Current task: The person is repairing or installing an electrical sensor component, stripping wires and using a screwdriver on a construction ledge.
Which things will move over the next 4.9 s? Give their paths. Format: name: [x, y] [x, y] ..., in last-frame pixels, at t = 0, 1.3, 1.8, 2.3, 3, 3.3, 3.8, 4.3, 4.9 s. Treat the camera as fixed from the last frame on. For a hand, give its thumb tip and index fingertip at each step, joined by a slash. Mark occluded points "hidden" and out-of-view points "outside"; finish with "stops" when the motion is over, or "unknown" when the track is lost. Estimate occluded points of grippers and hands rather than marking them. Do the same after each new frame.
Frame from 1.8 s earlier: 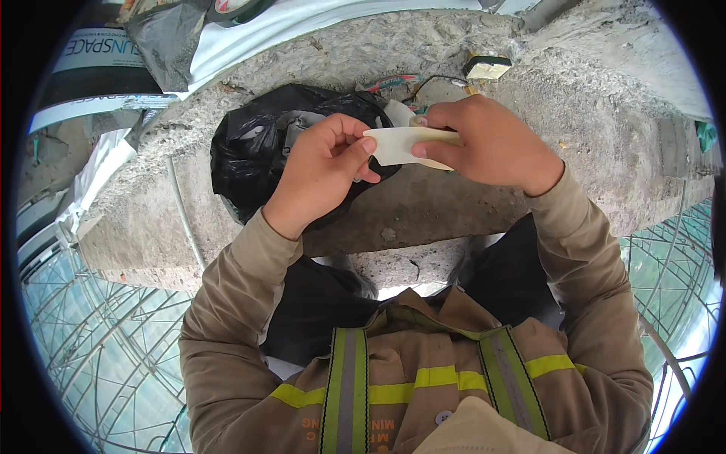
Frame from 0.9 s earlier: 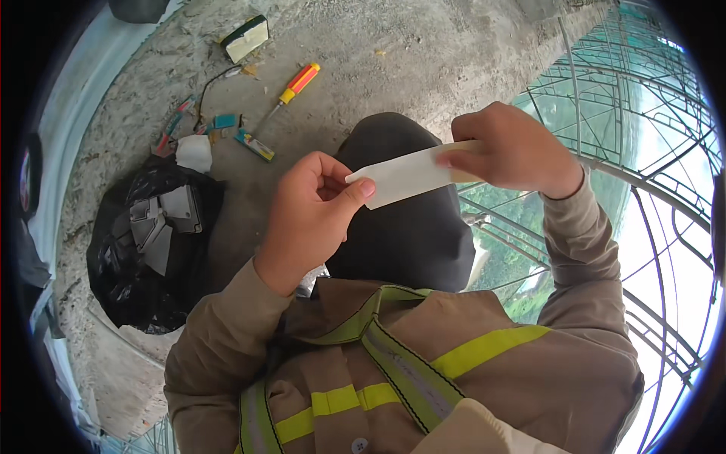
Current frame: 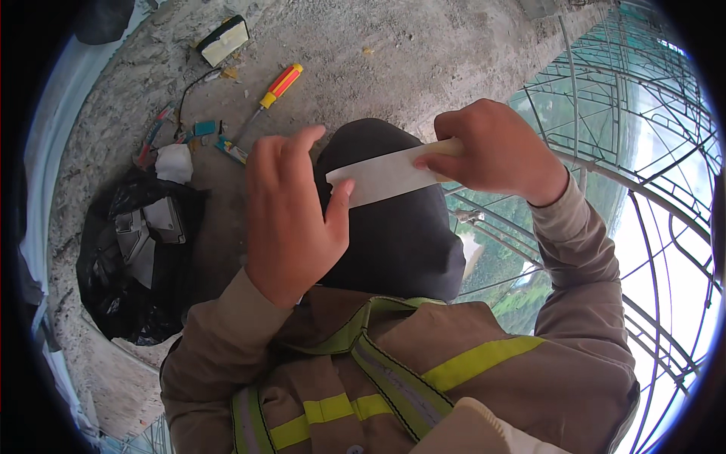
roll of masking tape: [453, 154] [436, 143] [474, 227] [423, 250] [438, 250] [431, 225] [431, 221] [425, 212] [425, 212]
strip of masking tape: [382, 178] [353, 165] [364, 177] stops
strip of masking tape: hidden hidden hidden hidden [392, 242] [381, 221] [385, 218] [420, 215] [421, 210]
left hand: [352, 189]/[327, 147] [444, 210]/[404, 128] [385, 206]/[388, 152] [404, 231]/[399, 210] [360, 242]/[354, 243] [341, 222]/[338, 225] [348, 221]/[340, 218] [434, 268]/[406, 181] unknown
right hand: [430, 161]/[456, 148] [442, 197]/[432, 183] [479, 227]/[464, 183] [432, 251]/[430, 201] [448, 255]/[461, 224] [434, 215]/[461, 205] [437, 204]/[462, 200] [426, 197]/[444, 183] [425, 202]/[427, 189]

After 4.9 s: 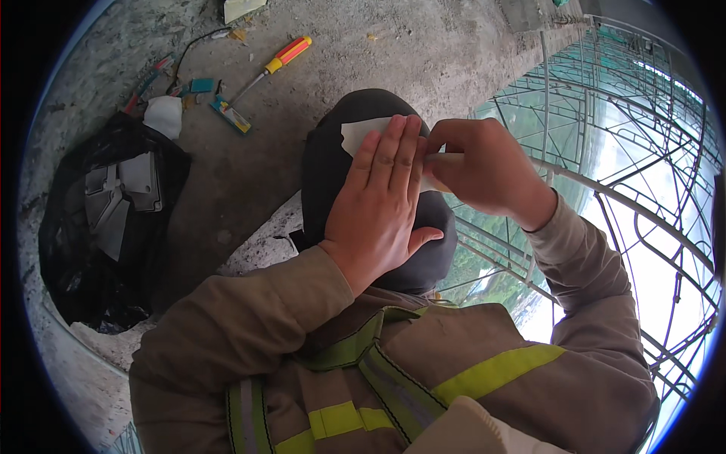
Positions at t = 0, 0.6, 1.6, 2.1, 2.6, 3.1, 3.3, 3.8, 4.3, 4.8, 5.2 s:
roll of masking tape: [447, 168] [503, 182] [364, 38] [374, 39] [374, 29] stops
strip of masking tape: [363, 134] [363, 134] [388, 152] [391, 152] [400, 153] [411, 143] [428, 113] [258, 17] [240, 7] stops
strip of masking tape: [427, 178] [410, 184] [410, 184] [410, 184] [410, 184] [410, 184] [410, 184] [410, 184] [410, 184] hidden hidden
right hand: [433, 169]/[434, 159] [516, 199]/[499, 159] [370, 60]/[370, 47] [383, 69]/[384, 58] [437, 139]/[439, 136] [426, 137]/[426, 125] [426, 130]/[429, 118] [283, 15]/[283, 11] outside outside outside

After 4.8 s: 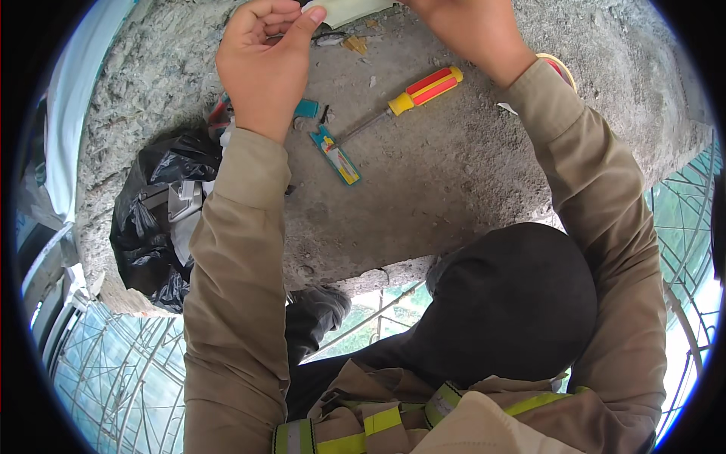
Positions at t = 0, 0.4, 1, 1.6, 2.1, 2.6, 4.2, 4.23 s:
left hand: [316, 13]/[293, 6] [319, 11]/[296, 5] [321, 7]/[304, 4] outside [318, 2]/outside outside/[312, 2] [340, 6]/[291, 13] [337, 6]/[283, 16]

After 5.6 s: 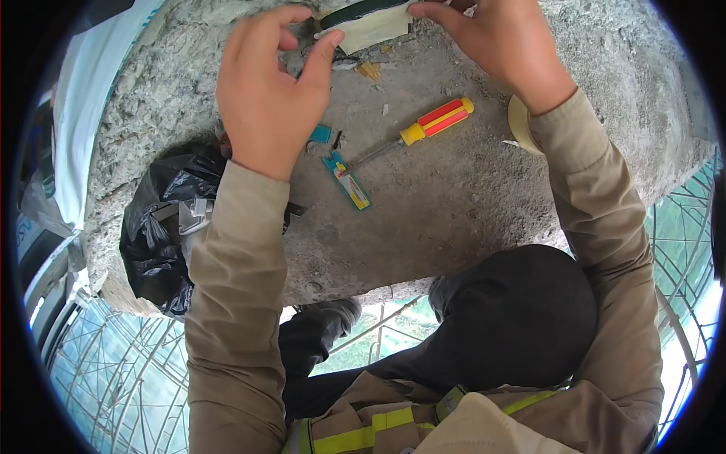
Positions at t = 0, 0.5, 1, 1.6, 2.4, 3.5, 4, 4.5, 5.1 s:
strip of masking tape: [373, 30] [405, 30] [407, 32] [401, 23] [393, 12] [391, 16] [389, 10] [388, 19] [362, 32]
left hand: [338, 40]/[316, 21] [401, 30]/[398, 25] [396, 24]/[397, 20] [401, 19]/[395, 17] [393, 19]/[382, 10] [393, 25]/[385, 11] [391, 19]/[382, 12] [389, 26]/[381, 18] [333, 54]/[319, 54]
right hand: [422, 21]/[434, 6] [424, 10]/[424, 2] [431, 26]/[416, 5] [432, 28]/[419, 8] [408, 8]/[408, 9] [418, 14]/[409, 21] [400, 10]/[409, 11] [405, 25]/[405, 18] [419, 27]/[421, 17]

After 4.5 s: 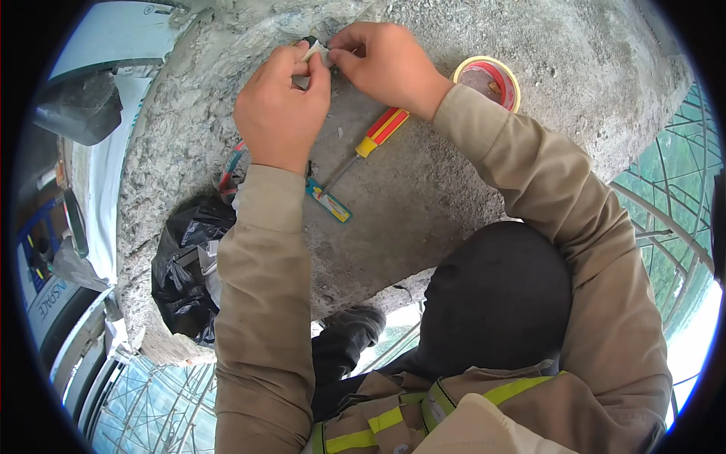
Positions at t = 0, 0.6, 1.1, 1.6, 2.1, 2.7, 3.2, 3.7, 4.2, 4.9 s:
strip of masking tape: [318, 52] [300, 71] [281, 95] [283, 87] [274, 95] [282, 89] [293, 74] stops
left hand: [320, 59]/[311, 54] [283, 97]/[273, 99] [275, 89]/[268, 83] [276, 83]/[284, 78] [278, 84]/[279, 85] [279, 91]/[288, 84] [297, 82]/[277, 87] [285, 80]/[268, 97] [270, 84]/[256, 83] [272, 96]/[267, 94]
right hand: [336, 50]/[337, 44] [348, 48]/[349, 38] [278, 83]/[273, 73] [280, 80]/[271, 77] [262, 93]/[255, 85] [282, 85]/[268, 76] [302, 65]/[276, 53] [320, 56]/[301, 37] [330, 34]/[325, 17] [340, 50]/[335, 28]

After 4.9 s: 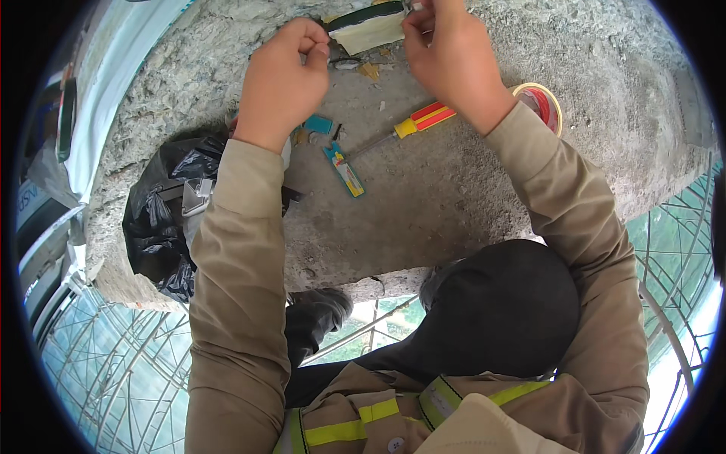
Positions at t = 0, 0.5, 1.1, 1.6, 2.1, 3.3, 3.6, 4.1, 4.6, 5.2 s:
roll of masking tape: [535, 111] [535, 111] [535, 111] [535, 111] [535, 111] [519, 115] [526, 119] [538, 134] stops
strip of masking tape: hidden hidden hidden hidden hidden [522, 379] [522, 379] [522, 379] [499, 351] [509, 384]
small scrap of tape: hidden hidden [437, 85] [443, 80] [404, 92] hidden hidden hidden hidden hidden
left hand: [331, 46]/[324, 43] [358, 63]/[335, 33] [285, 163]/[282, 147] [402, 121]/[396, 99] [403, 105]/[397, 94] [354, 314]/[342, 313] [355, 313]/[344, 312] [391, 306]/[399, 299] [462, 336]/[465, 320] [468, 366]/[474, 363]
right hand: [418, 30]/[425, 8] [401, 74]/[435, 7] [451, 89]/[437, 83] [488, 109]/[441, 77] [453, 144]/[419, 88] [536, 153]/[541, 135] [534, 138]/[537, 113] [580, 338]/[583, 328] [558, 339]/[561, 330] [531, 376]/[541, 369]

